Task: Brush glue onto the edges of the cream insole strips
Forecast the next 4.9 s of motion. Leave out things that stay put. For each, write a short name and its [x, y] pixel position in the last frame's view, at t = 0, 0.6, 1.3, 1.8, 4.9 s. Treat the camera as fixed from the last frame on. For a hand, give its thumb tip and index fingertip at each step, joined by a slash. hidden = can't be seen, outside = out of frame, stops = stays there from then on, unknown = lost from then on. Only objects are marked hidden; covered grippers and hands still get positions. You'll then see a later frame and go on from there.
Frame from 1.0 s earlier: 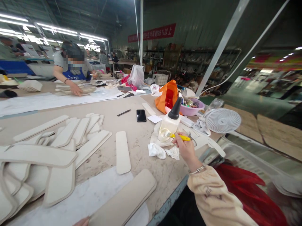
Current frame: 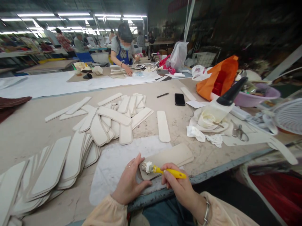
yellow-handled glue brush: [165, 171] [196, 158] [171, 174] [190, 166] [256, 155]
right hand: [167, 171]/[163, 171] [196, 156]/[192, 157] [172, 174]/[167, 175] [189, 163]/[187, 166] [264, 153]/[250, 153]

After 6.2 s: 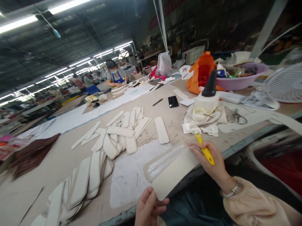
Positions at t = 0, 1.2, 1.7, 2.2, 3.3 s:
yellow-handled glue brush: [203, 147] [183, 144] [178, 150] [189, 146] [188, 144]
cream insole strip: [176, 173] [163, 162] [164, 163] stops
left hand: [157, 190]/[158, 191] [149, 172]/[148, 180] unknown
right hand: [193, 150]/[201, 149] [179, 146]/[178, 145] [174, 160]/[176, 156] [184, 150]/[185, 148] [183, 150]/[184, 148]

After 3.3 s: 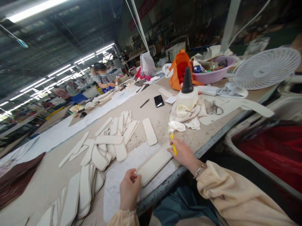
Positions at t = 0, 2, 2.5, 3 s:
yellow-handled glue brush: [173, 142] [192, 136] [191, 136] [191, 138]
larger beige insole strip: [155, 165] [186, 182] [182, 180] [181, 182]
cream insole strip: [155, 164] [184, 181] [181, 179] [181, 181]
right hand: [170, 149]/[170, 146] [182, 141]/[191, 139] [181, 143]/[189, 138] [181, 143]/[188, 139]

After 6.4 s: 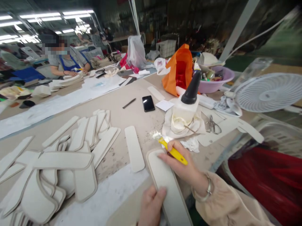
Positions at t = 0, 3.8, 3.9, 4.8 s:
yellow-handled glue brush: [171, 149] hidden [193, 142] [180, 152]
larger beige insole strip: [168, 191] [78, 166] stops
cream insole strip: [168, 191] [77, 165] stops
white paper note: [165, 105] [139, 120] [140, 136] [147, 148]
left hand: [165, 186]/[168, 183] [146, 126]/[141, 126] [145, 141]/[140, 139] [155, 154]/[153, 151]

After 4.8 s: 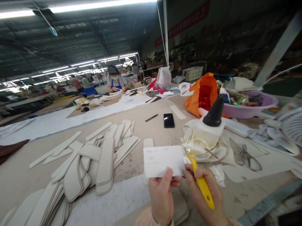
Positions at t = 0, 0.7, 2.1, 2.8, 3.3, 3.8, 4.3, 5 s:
yellow-handled glue brush: [198, 176] [201, 178] stops
white paper note: [164, 161] [166, 162] [169, 162] [169, 162] stops
left hand: [171, 168]/[169, 166] [172, 170]/[173, 169] [175, 173]/[178, 172] stops

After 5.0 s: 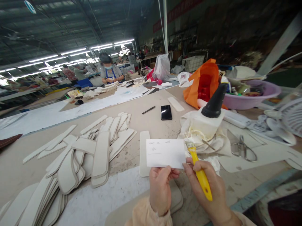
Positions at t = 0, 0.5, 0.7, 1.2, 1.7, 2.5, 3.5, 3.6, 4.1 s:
yellow-handled glue brush: [199, 171] [199, 171] [199, 171] [199, 170] [198, 170] [200, 170] [222, 171] [224, 171] [228, 169]
white paper note: [166, 153] [166, 153] [166, 153] [166, 153] [166, 153] [166, 153] [168, 122] [167, 120] [183, 115]
left hand: [171, 165]/[173, 166] [172, 165]/[172, 165] [171, 165]/[172, 166] [171, 165]/[172, 165] [171, 164]/[172, 165] [171, 164]/[171, 165] [170, 131]/[170, 132] [168, 123]/[169, 125] [182, 115]/[180, 117]
right hand: [188, 168]/[194, 171] [188, 168]/[194, 172] [189, 168]/[194, 171] [189, 168]/[194, 172] [187, 168]/[193, 171] [189, 169]/[195, 172] [209, 171]/[215, 177] [214, 171]/[220, 176] [214, 167]/[224, 172]

